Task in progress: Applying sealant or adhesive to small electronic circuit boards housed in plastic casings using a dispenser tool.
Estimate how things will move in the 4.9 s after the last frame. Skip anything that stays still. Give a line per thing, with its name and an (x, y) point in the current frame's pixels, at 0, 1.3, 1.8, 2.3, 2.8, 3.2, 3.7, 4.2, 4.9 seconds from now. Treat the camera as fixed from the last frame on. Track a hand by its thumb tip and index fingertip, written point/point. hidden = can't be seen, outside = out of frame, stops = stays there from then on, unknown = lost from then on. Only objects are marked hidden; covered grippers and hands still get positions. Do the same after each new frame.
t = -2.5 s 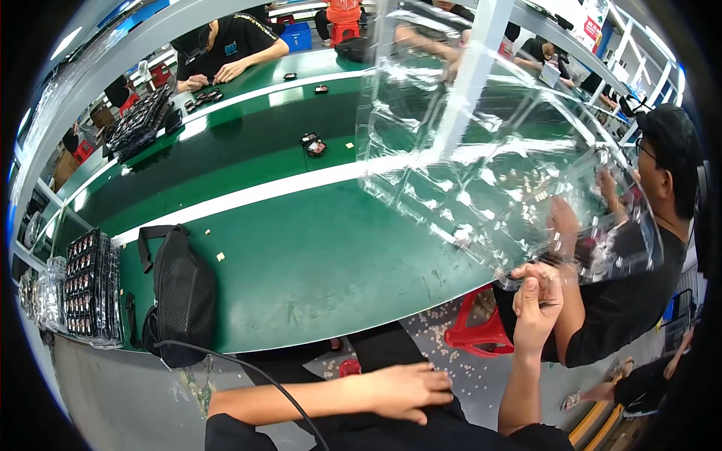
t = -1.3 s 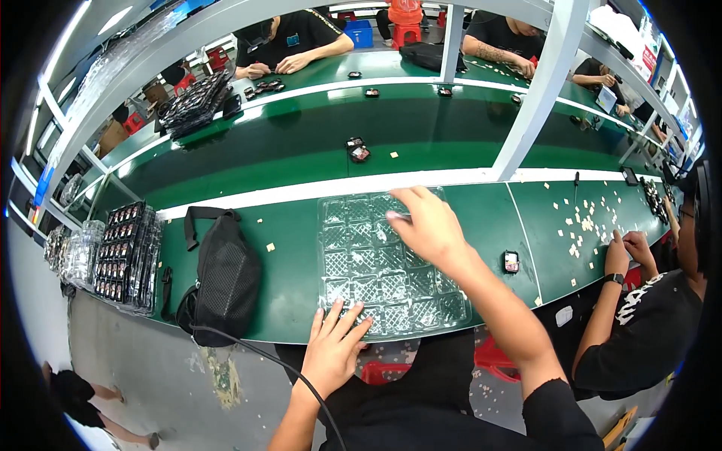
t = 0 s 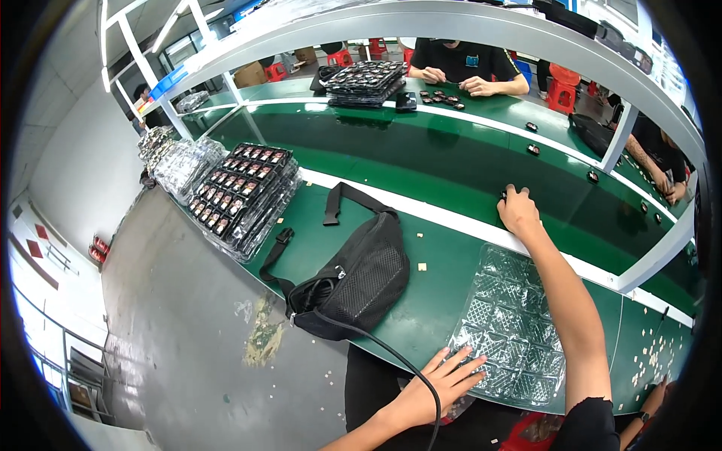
black casing with red circuit board: hidden hidden (581, 378) (537, 430) (524, 413) (516, 402) (505, 392) (499, 393) (496, 390)
black casing with red circuit board: (507, 194) (588, 305) (595, 307) stops
right hand: (503, 199)/(510, 187) (585, 313)/(596, 302) (569, 374)/(587, 357) (506, 440)/(547, 404) (496, 431)/(535, 384) (504, 437)/(557, 373) (524, 406)/(535, 369) (520, 406)/(526, 381) (526, 398)/(529, 387)

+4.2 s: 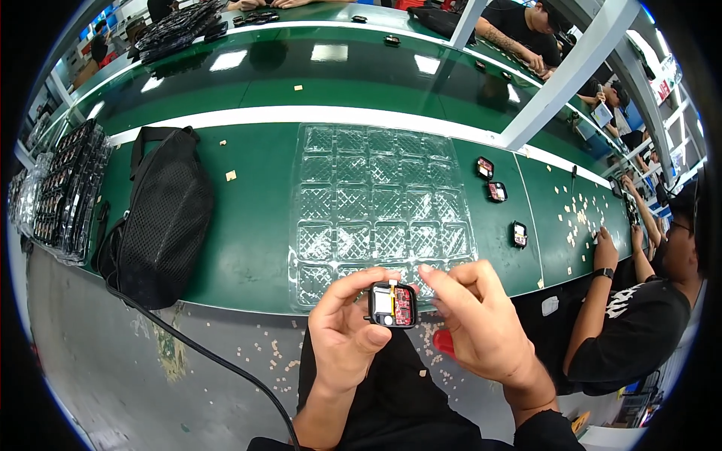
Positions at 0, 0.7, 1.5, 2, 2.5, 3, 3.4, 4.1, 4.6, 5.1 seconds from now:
black casing with red circuit board: (393, 304) (387, 302) (388, 303) (387, 302) (386, 302) (338, 311) (316, 292) (312, 278) stops
black casing with red circuit board: (519, 235) (519, 235) (519, 235) (519, 235) (519, 235) (519, 235) (519, 235) (519, 235) (509, 249) (507, 255)
metal tweezers: hidden (421, 289) (420, 290) (421, 290) (418, 291) (464, 273) (482, 271) (502, 267) (514, 264) (517, 271)
left hand: (379, 336)/(371, 268) (371, 331)/(367, 264) (381, 331)/(373, 267) (389, 330)/(376, 263) (384, 326)/(377, 265) (366, 335)/(322, 295) (338, 310)/(320, 295) (333, 316)/(312, 279) (333, 319)/(308, 285) (343, 340)/(299, 307)
right hand: (439, 312)/(427, 275) (441, 298)/(436, 282) (428, 295)/(433, 286) (429, 293)/(434, 286) (427, 293)/(429, 285) (451, 278)/(459, 265) (469, 274)/(476, 263) (512, 258)/(518, 241) (506, 263)/(516, 249) (502, 268)/(514, 256)

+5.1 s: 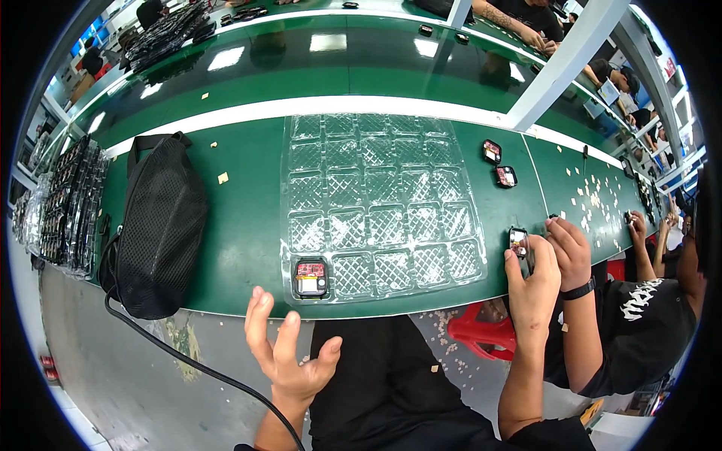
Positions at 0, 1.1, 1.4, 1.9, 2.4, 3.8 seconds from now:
black casing with red circuit board: (518, 242) (398, 349) (382, 354) (375, 353) (373, 352) (365, 349)
metal tweezers: (529, 259) (440, 361) (423, 336) (408, 340) (406, 339) (406, 331)
left hand: (340, 341)/(289, 309) (393, 384)/(386, 316) (390, 388)/(372, 323) (394, 388)/(371, 328) (404, 382)/(371, 328) (390, 374)/(370, 322)
right hand: (513, 257)/(525, 243) (417, 376)/(412, 338) (402, 381)/(413, 327) (416, 346)/(412, 329) (419, 342)/(413, 332) (412, 335)/(412, 324)

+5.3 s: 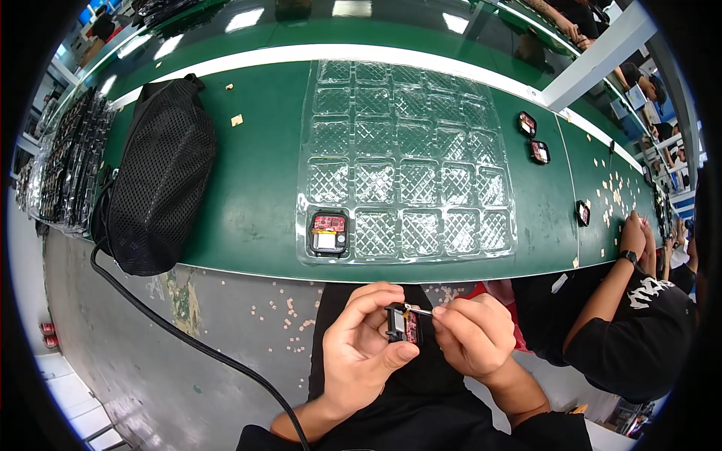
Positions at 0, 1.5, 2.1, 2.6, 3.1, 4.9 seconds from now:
black casing with red circuit board: (404, 324) (399, 327) (373, 241) (387, 238) (379, 232) (370, 230)
black casing with red circuit board: (582, 212) (582, 212) (582, 212) (582, 212) (582, 212) (393, 319)
metal tweezers: (429, 312) (423, 313) (459, 315) (476, 300) (525, 258) (443, 311)
left hand: (421, 352)/(399, 293) (406, 361)/(387, 294) (398, 263)/(377, 256) (390, 268)/(379, 251) (389, 267)/(380, 245) (423, 371)/(385, 285)
right hand: (435, 318)/(436, 308) (429, 318)/(433, 307) (450, 316)/(452, 302) (463, 303)/(466, 289) (521, 257)/(526, 243) (435, 334)/(450, 288)

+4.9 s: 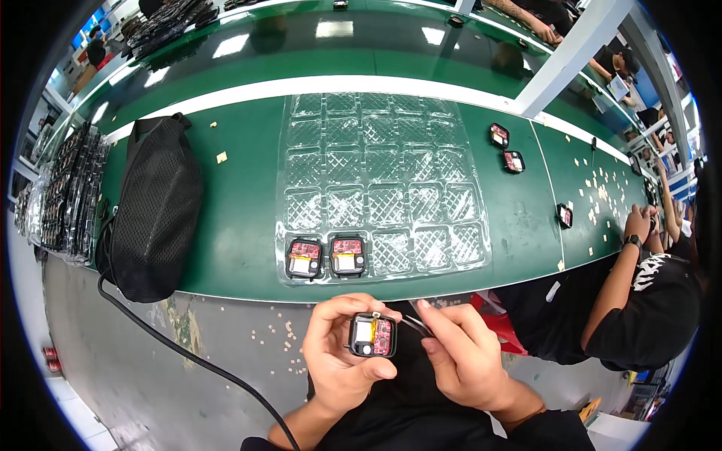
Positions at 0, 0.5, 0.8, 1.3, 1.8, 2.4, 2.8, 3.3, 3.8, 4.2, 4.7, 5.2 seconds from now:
black casing with red circuit board: (372, 335) (379, 335) (381, 335) (385, 335) (387, 333) (385, 333) (388, 294) (393, 258) stops
black casing with red circuit board: (513, 161) (513, 161) (513, 161) (513, 161) (513, 161) (513, 161) (513, 161) (513, 161) (513, 161) (516, 192) (432, 343) (409, 324)
metal tweezers: (419, 326) (407, 324) (407, 325) (410, 323) (414, 321) (408, 322) (447, 311) (503, 269) (515, 238) (523, 214) (479, 360) (437, 314)
left hand: (398, 381)/(360, 305) (408, 375)/(370, 307) (403, 376)/(370, 304) (416, 369)/(375, 308) (419, 365)/(377, 307) (416, 366)/(377, 312) (422, 303)/(396, 296) (419, 287)/(396, 262) (401, 287)/(402, 270) (423, 315)/(423, 297) (412, 355)/(427, 303) (402, 356)/(393, 292)
right hand: (415, 347)/(422, 303) (427, 331)/(419, 318) (424, 329)/(419, 318) (424, 327)/(421, 316) (428, 326)/(423, 315) (426, 328)/(419, 315) (443, 317)/(449, 304) (502, 272)/(504, 262) (504, 182)/(520, 165) (507, 205)/(525, 190) (428, 370)/(443, 323) (441, 323)/(438, 301)

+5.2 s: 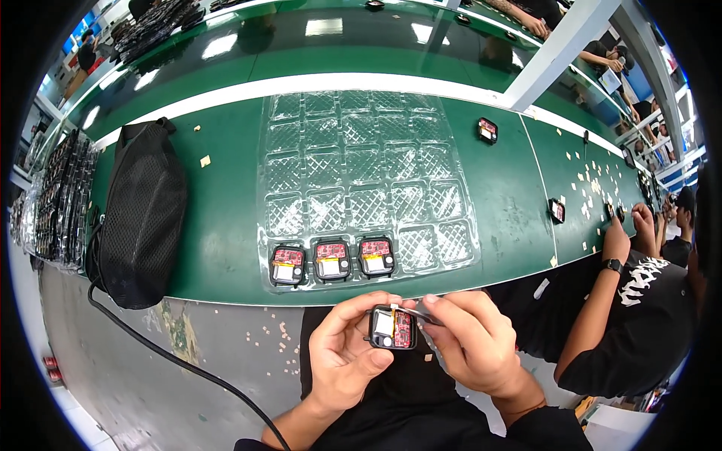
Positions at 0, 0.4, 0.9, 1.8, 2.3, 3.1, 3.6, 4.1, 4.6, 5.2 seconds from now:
black casing with red circuit board: (393, 328) (391, 333) (390, 334) (389, 331) (384, 331) (419, 248) stops
black casing with red circuit board: (556, 211) (556, 211) (556, 211) (556, 211) (556, 211) (516, 209) (488, 257) (406, 323) (392, 329) (393, 331)
metal tweezers: (424, 316) (418, 316) (417, 317) (415, 315) (410, 319) (520, 224) (509, 293) (450, 328) (415, 312) (420, 317)
left hand: (387, 360)/(378, 294) (391, 363)/(379, 297) (397, 365)/(382, 298) (399, 358)/(382, 299) (395, 359)/(376, 301) (426, 285)/(424, 273) (431, 296)/(441, 277) (436, 355)/(395, 296) (416, 361)/(384, 297) (414, 361)/(388, 299)
right hand: (430, 324)/(425, 302) (434, 320)/(428, 311) (429, 324)/(427, 311) (427, 320)/(424, 308) (425, 322)/(422, 310) (508, 218)/(524, 209) (475, 280)/(509, 242) (429, 351)/(448, 310) (418, 315)/(423, 299) (419, 324)/(420, 308)

